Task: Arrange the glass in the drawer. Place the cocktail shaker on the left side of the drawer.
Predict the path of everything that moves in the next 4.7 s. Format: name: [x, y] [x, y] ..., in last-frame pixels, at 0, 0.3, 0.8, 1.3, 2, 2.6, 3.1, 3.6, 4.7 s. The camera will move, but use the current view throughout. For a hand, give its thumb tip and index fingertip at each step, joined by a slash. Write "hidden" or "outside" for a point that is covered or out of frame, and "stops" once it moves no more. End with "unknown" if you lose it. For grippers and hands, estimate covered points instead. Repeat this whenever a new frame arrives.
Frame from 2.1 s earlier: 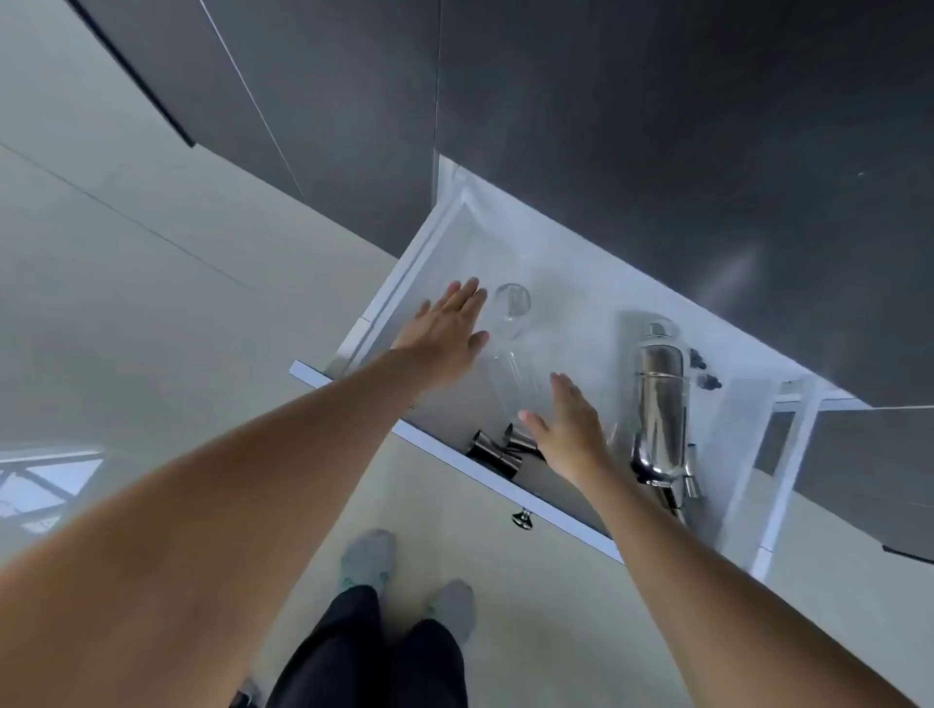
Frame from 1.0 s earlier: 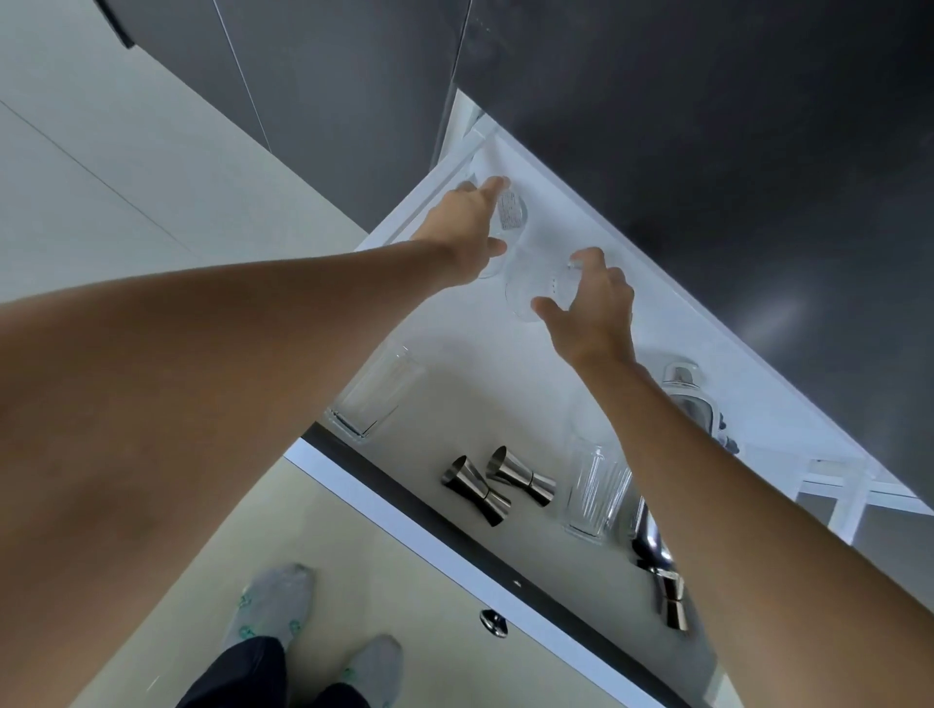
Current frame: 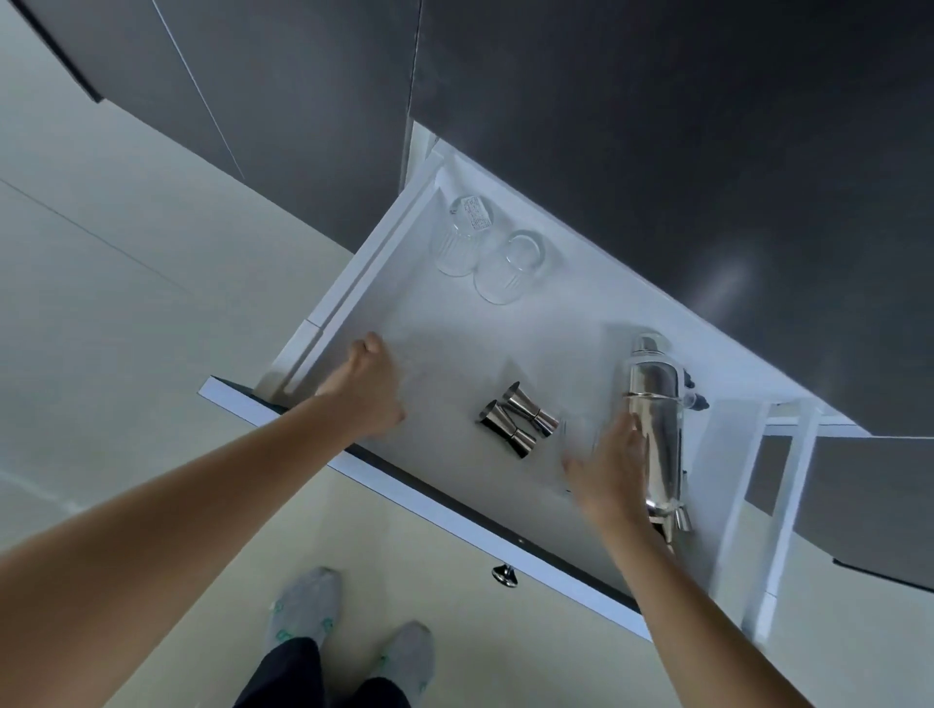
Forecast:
ribbed clear glass: [400, 372] [399, 375] [481, 340] [554, 307] [563, 299] stops
ribbed clear glass: [587, 442] [579, 450] [593, 381] [595, 352] [602, 325] [614, 325] stops
steel cocktail shaker: [655, 426] [655, 426] [655, 426] [655, 426] [655, 426] [647, 434] [632, 444] [509, 383] [386, 342]
left hand: [389, 406]/[374, 354] [393, 411]/[372, 350] [461, 363]/[453, 307] [533, 324]/[561, 278] [550, 306]/[593, 255] [617, 434]/[610, 410] [607, 455]/[603, 394] [464, 418]/[481, 338] [487, 391]/[519, 353]
right hand: [568, 442]/[622, 403] [544, 475]/[609, 435] [587, 404]/[623, 379] [591, 360]/[623, 321] [601, 340]/[638, 288] [669, 404]/[668, 410] [651, 444]/[668, 412] [501, 402]/[565, 356] [539, 446]/[530, 427]

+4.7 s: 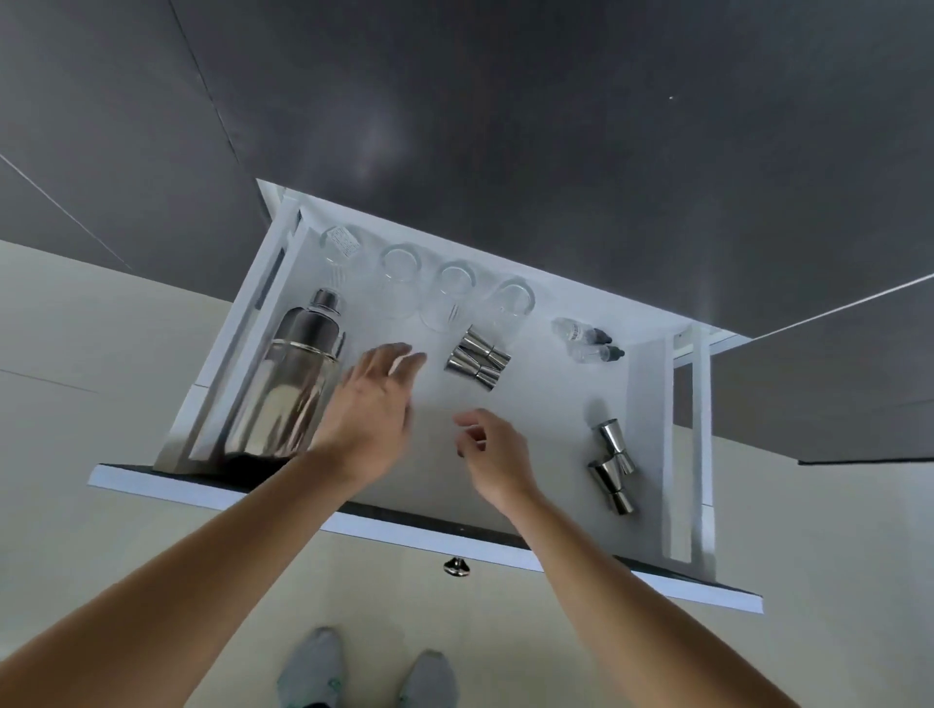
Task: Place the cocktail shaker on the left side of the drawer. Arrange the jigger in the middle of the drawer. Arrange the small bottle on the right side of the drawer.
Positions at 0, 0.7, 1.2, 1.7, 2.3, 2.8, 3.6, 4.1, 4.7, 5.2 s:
steel jigger: [471, 369] [475, 404] [498, 361] [453, 343] [441, 342] stops
steel jigger: [485, 350] [491, 359] [544, 373] [498, 353] [479, 351] stops
steel jigger: [611, 488] [611, 488] [611, 488] [611, 488] [611, 488] [553, 486] [437, 387] stops
steel jigger: [616, 447] [616, 447] [616, 447] [616, 447] [616, 447] [616, 450] [480, 402] [482, 397] stops
small dropper bottle with black cap: [582, 333] [582, 333] [582, 333] [582, 333] [582, 333] [582, 333] [582, 333] [582, 333] [597, 368] [549, 352]
small dropper bottle with black cap: [595, 352] [595, 352] [595, 352] [595, 352] [595, 352] [595, 352] [595, 352] [595, 352] [610, 397] [590, 359]
left hand: [394, 402]/[415, 358] [467, 407]/[470, 390] [501, 377]/[501, 362] [457, 359]/[450, 345] [572, 448]/[601, 441] [542, 468]/[551, 464] [444, 411]/[437, 398] [535, 363]/[566, 333] [584, 372]/[578, 354] [545, 372]/[551, 357]
right hand: [465, 438]/[455, 424] [494, 374]/[503, 362] [537, 381]/[540, 363] [491, 369]/[495, 350] [647, 437]/[636, 418] [604, 472]/[615, 457] [467, 408]/[477, 386] [592, 368]/[595, 340] [611, 414]/[626, 396] [585, 377]/[594, 364]

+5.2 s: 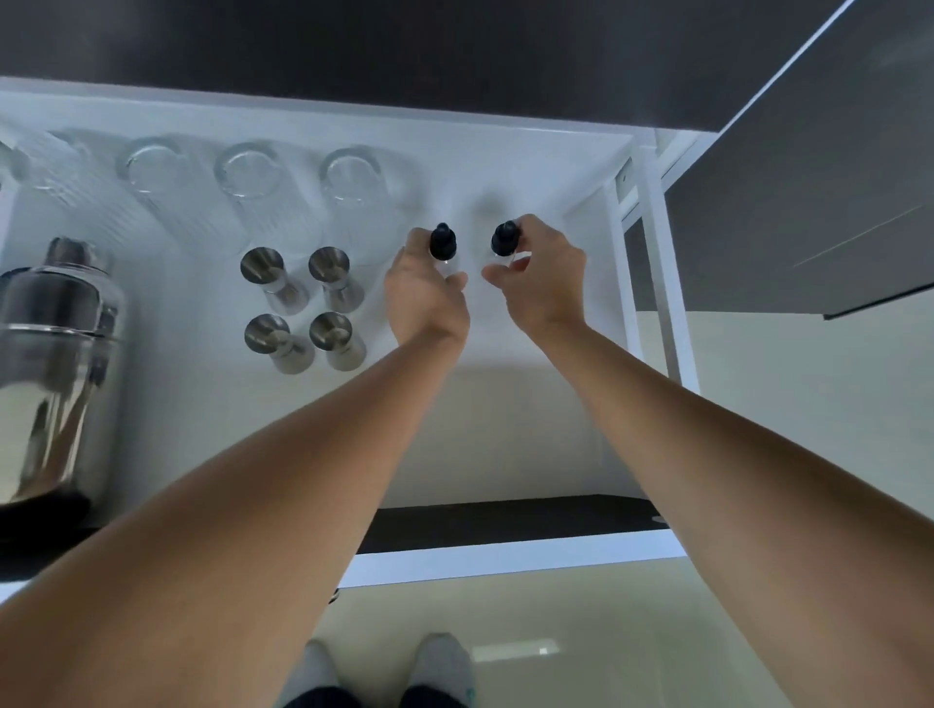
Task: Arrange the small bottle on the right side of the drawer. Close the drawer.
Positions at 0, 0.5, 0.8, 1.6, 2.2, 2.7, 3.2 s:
small dropper bottle with black cap: [444, 250] [443, 225] [443, 225] [443, 225] hidden hidden hidden
small dropper bottle with black cap: [504, 245] [492, 230] [492, 230] [492, 230] hidden hidden hidden
white drawer with dark front and metal knob: [321, 365] [321, 365] [321, 365] [353, 331] [358, 269] [362, 221] [366, 191]
left hand: [441, 278]/[442, 255] [457, 290]/[421, 228] [340, 418]/[261, 317] [103, 475]/outside [132, 265]/outside [126, 182]/outside [111, 184]/outside
right hand: [495, 269]/[503, 249] [500, 276]/[527, 220] [514, 438]/[523, 394] [406, 481]/[594, 476] [407, 291]/[577, 302] [400, 183]/[567, 203] [421, 186]/[549, 138]

